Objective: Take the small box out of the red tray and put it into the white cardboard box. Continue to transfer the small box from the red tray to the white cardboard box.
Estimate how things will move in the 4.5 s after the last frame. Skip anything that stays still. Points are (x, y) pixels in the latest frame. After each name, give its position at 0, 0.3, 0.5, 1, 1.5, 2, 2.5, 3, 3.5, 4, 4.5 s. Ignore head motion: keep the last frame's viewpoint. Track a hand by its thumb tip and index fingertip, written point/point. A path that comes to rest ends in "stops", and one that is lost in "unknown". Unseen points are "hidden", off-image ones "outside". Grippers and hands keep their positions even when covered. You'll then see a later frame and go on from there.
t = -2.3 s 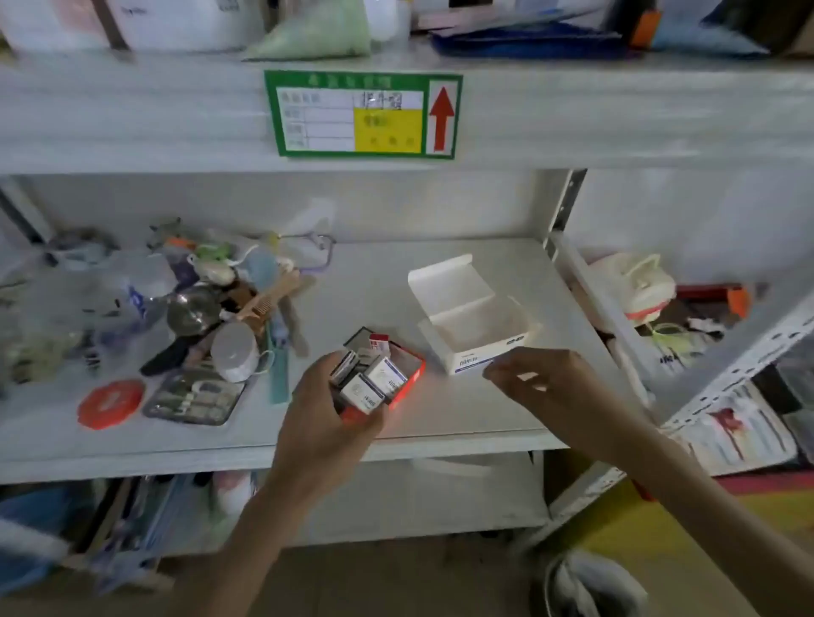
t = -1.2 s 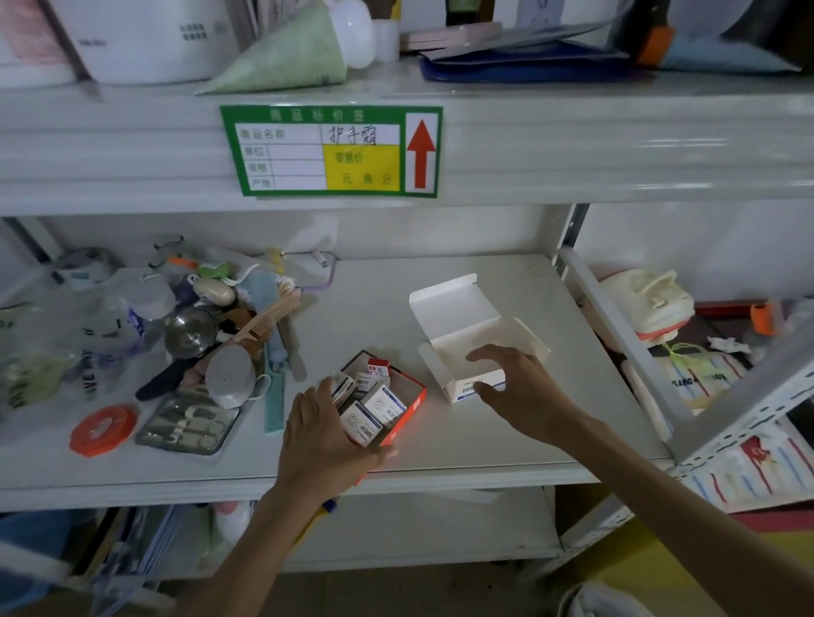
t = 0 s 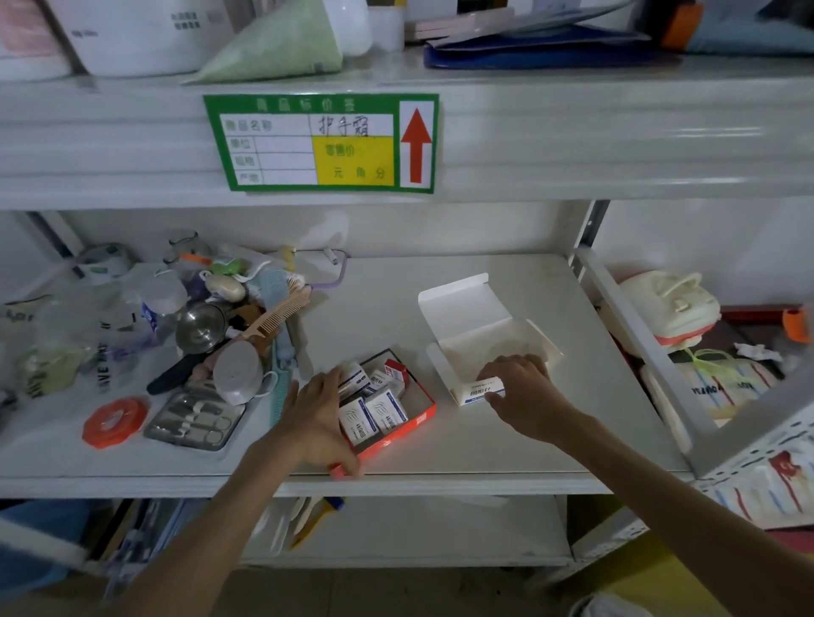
red tray: (379, 410) (380, 403) (385, 401) (393, 399) stops
white cardboard box with lid: (490, 357) (493, 367) (497, 378) (504, 394) stops
small white and blue box: (357, 421) (357, 412) (363, 408) (369, 403) (369, 402) (368, 398) (380, 399) (448, 366) (489, 409) (488, 412) (484, 416)
small white and blue box: (385, 410) (386, 411) (390, 410) (398, 408) (399, 408) (396, 406) (405, 386) (520, 382) (525, 398) (522, 405) (510, 418)
small white and blue box: (351, 379) (368, 370) (378, 369) (386, 366) stops
small white and blue box: (380, 380) (401, 385) (408, 387) (417, 386) stops
small red staple box: (396, 373) (418, 376) (429, 377) (437, 376) (433, 368) stops
left hand: (362, 472)/(343, 363) (347, 454)/(362, 349) (349, 452)/(376, 344) (363, 449)/(381, 346) (369, 407)/(358, 369) (383, 398)/(365, 371) (394, 399)/(366, 369) (452, 385)/(447, 362) (470, 391)/(492, 384) (477, 424)/(477, 403) (484, 434)/(489, 399)
right hand: (490, 390)/(479, 374) (487, 397)/(477, 384) (486, 407)/(472, 393) (476, 426)/(456, 411) (441, 388)/(433, 368) (395, 396)/(392, 375) (401, 383)/(391, 366) (517, 371)/(520, 361) (531, 386)/(525, 377) (531, 399)/(532, 386) (515, 419)/(516, 406)

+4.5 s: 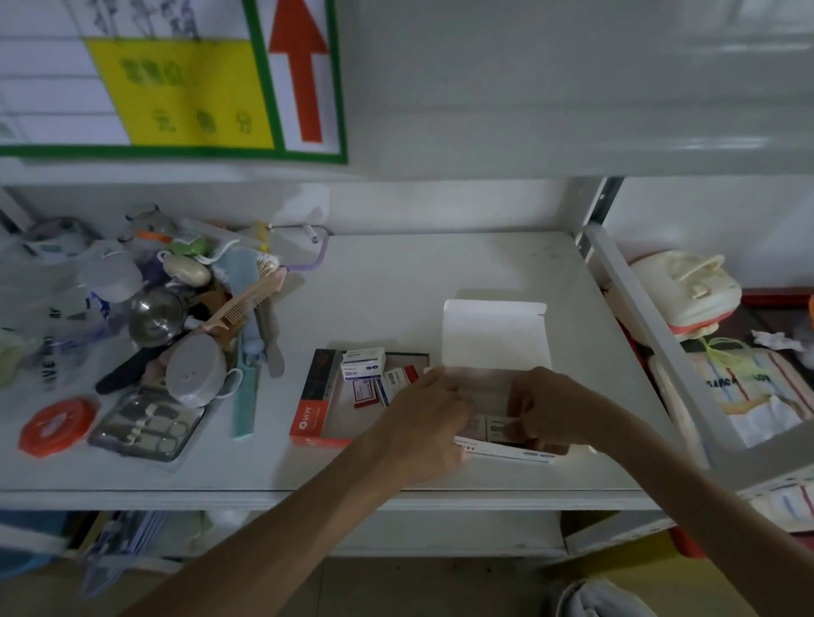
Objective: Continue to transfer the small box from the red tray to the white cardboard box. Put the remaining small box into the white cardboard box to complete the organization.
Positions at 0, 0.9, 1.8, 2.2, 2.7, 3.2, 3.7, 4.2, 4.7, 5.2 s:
small white and blue box: (362, 364) (353, 364) (439, 339) (479, 393) (470, 399) (462, 396) stops
small white and blue box: (394, 384) (380, 387) (525, 357) (527, 398) (508, 399) (501, 399) stops
small red staple box: (365, 391) (365, 391) (365, 391) (365, 391) (365, 391) (356, 389) (349, 388) (344, 420) (346, 420) (337, 421)
small red staple box: (412, 374) (412, 374) (412, 374) (412, 374) (412, 374) (412, 374) (382, 403) (375, 407) (371, 413) (360, 421)
left hand: (471, 449)/(479, 407) (359, 384)/(360, 357) (444, 356)/(447, 322) (490, 406)/(493, 370) (476, 393)/(490, 371) (374, 356)/(384, 341) (366, 469)/(366, 364) (362, 468)/(356, 405) (369, 465)/(355, 405) (370, 462)/(355, 408)
right hand: (508, 431)/(510, 415) (374, 405)/(382, 365) (523, 382)/(520, 332) (528, 419)/(507, 376) (512, 416)/(482, 379) (506, 374)/(484, 359) (384, 406)/(393, 385) (391, 409)/(366, 390) (377, 416)/(382, 401) (369, 413)/(365, 411)

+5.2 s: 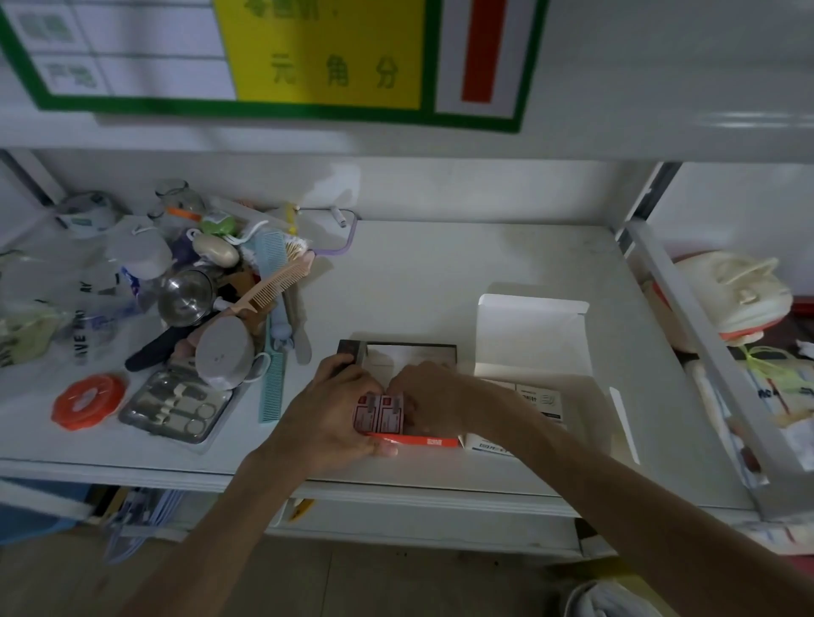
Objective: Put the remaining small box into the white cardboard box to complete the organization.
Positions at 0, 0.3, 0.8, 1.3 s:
left hand: (401, 457)/(385, 400) (406, 409)/(372, 340) (353, 367)/(357, 365) (347, 369)/(355, 374)
right hand: (400, 406)/(396, 404) (527, 322)/(508, 309) (587, 406)/(595, 407) (577, 405)/(585, 397)

